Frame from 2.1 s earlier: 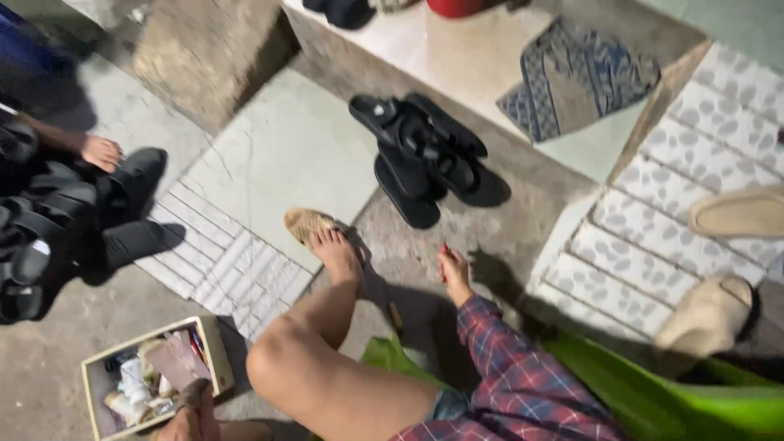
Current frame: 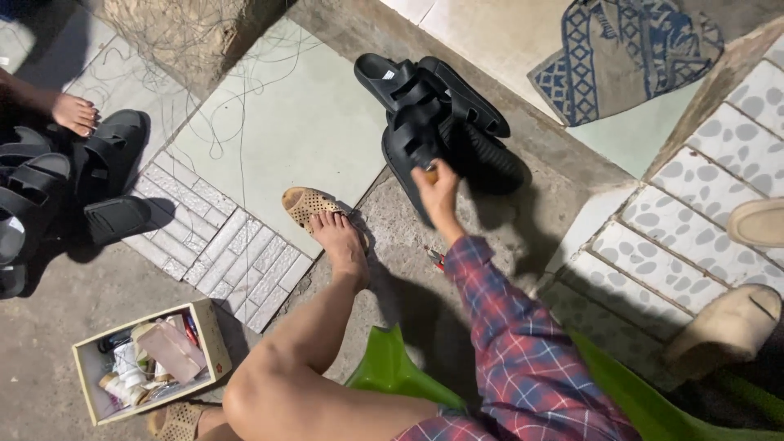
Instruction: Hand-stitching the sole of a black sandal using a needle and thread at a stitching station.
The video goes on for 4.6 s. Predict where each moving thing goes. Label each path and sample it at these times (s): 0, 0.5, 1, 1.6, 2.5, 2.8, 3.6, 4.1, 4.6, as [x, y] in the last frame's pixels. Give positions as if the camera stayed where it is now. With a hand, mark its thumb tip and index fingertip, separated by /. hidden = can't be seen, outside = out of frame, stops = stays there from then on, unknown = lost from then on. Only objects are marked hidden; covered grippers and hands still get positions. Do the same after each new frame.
black sandal with white stitching: [419, 142] outside outside outside outside outside outside outside outside
wooden-handled stitching awl: [431, 173] [249, 434] outside outside outside outside hidden hidden hidden
right hand: [413, 173]/[426, 168] outside/[227, 435] outside outside outside outside outside outside outside

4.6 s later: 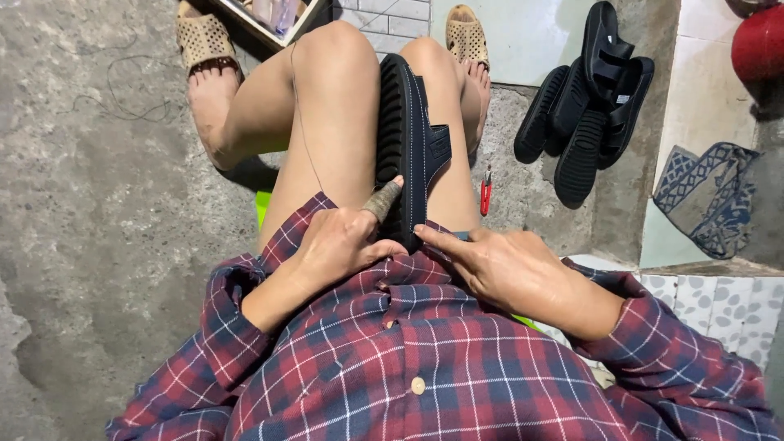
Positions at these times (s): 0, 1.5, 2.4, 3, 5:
long dark sewing thread: [311, 165] [308, 179] [375, 226] [377, 237] [453, 216]
left hand: [404, 249]/[395, 183] [392, 269]/[380, 170] [372, 220]/[373, 216] [388, 247]/[380, 227] [241, 153]/[218, 108]
right hand: [457, 255]/[416, 228] [413, 229]/[398, 201] [420, 255]/[412, 236] [460, 269]/[422, 243] [743, 84]/[739, 109]

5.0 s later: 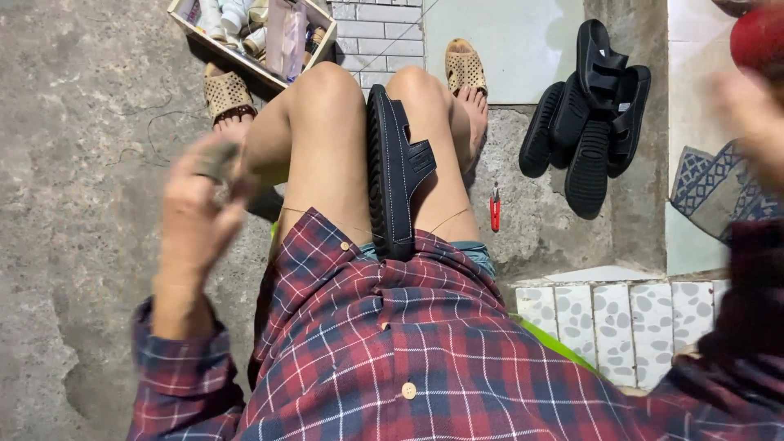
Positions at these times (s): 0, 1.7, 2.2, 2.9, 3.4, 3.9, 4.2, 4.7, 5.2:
wooden-handled stitching awl: hidden hidden hidden [426, 234] [427, 250] [438, 248] [442, 245] [433, 247] [431, 247]
long dark sewing thread: [445, 220] hidden hidden [460, 198] [413, 247] [403, 243] [406, 239] [454, 218] [454, 218]
left hand: [252, 177]/[231, 141] [385, 245]/[377, 196] [392, 248]/[382, 195] [394, 250]/[383, 198] [393, 252]/[386, 204] [382, 240]/[361, 251] [362, 249]/[344, 256] [399, 257]/[386, 189] [400, 256]/[368, 235]

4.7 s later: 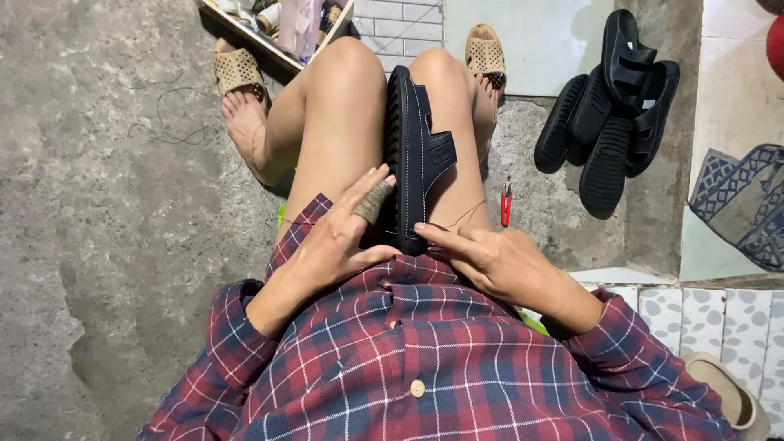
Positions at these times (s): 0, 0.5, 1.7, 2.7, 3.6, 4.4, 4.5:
wooden-handled stitching awl: [439, 247] [437, 247] hidden [432, 233] [433, 231] [476, 244] [460, 249]
long dark sewing thread: [462, 218] [462, 218] [464, 205] [374, 248] [392, 245] [435, 237] [436, 240]
left hand: [403, 255]/[393, 185] [404, 254]/[372, 231] [413, 249]/[398, 192] [356, 260]/[349, 261] [387, 252]/[393, 250] [401, 229]/[398, 217] [401, 232]/[400, 215]
right hand: [455, 258]/[417, 224] [452, 256]/[413, 225] [450, 249]/[421, 232] [436, 253]/[412, 238] [436, 247]/[409, 235] [512, 262]/[471, 237] [497, 270]/[457, 247]

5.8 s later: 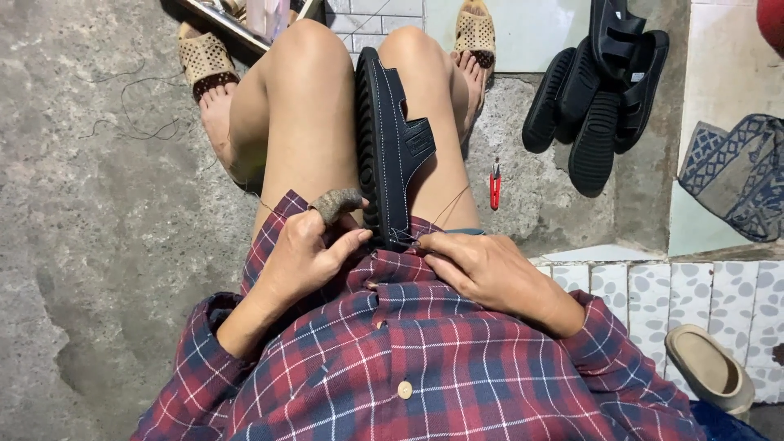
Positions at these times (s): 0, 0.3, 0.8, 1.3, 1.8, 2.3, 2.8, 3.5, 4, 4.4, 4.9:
wooden-handled stitching awl: [424, 246] [429, 249] [432, 250] [435, 251] [443, 243] [445, 231] [474, 207] [427, 237] [428, 237] [449, 231] [442, 231]
long dark sewing thread: [409, 240] [409, 241] [426, 231] [399, 234] [404, 218] [402, 208] [436, 202] [443, 184] stops
left hand: [370, 231]/[366, 213] [357, 235]/[353, 207] [358, 248]/[334, 258] [361, 253]/[335, 264] [330, 191]/[347, 209] [380, 77]/[389, 121] [360, 55]/[356, 96] [389, 258]/[378, 171] [389, 260]/[377, 176] [399, 259]/[381, 175] [399, 252]/[381, 165]
right hand: [429, 258]/[421, 249] [437, 260]/[423, 252] [639, 272]/[661, 272] [423, 259]/[418, 251] [409, 262]/[408, 254] [416, 247]/[413, 240] [445, 213]/[444, 204] [442, 246]/[409, 219] [446, 245]/[406, 223] [446, 252]/[405, 222] [431, 238]/[401, 223]

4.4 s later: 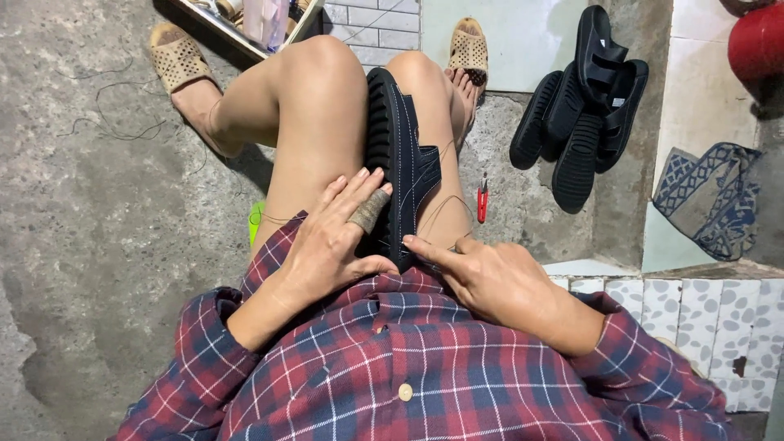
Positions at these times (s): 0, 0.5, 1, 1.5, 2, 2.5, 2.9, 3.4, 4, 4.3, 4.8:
wooden-handled stitching awl: [448, 250] [442, 249] [435, 249] [428, 249] [463, 255] [461, 257] [460, 258] [441, 264] [520, 250] [579, 240] [442, 239]
long dark sewing thread: [443, 203] [443, 203] [367, 259] [378, 241] [427, 251] [401, 251] [421, 253] [418, 253] [412, 254] [397, 256] [402, 251]
left hand: [398, 276]/[384, 193] [398, 269]/[384, 183] [352, 272]/[342, 272] [371, 247]/[366, 239] [380, 251]/[381, 229] [367, 266]/[362, 241] [372, 245]/[372, 213] [346, 250]/[341, 221] [364, 265]/[336, 273] [350, 232]/[361, 257] [361, 120]/[365, 169]
right hand: [444, 271]/[405, 240] [430, 256]/[401, 240] [421, 267]/[400, 253] [424, 263]/[402, 251] [491, 272]/[452, 251] [434, 207]/[410, 180] [472, 264]/[455, 241] [446, 278]/[433, 265] [684, 345]/[647, 316] [468, 273]/[457, 242] [418, 273]/[414, 265]

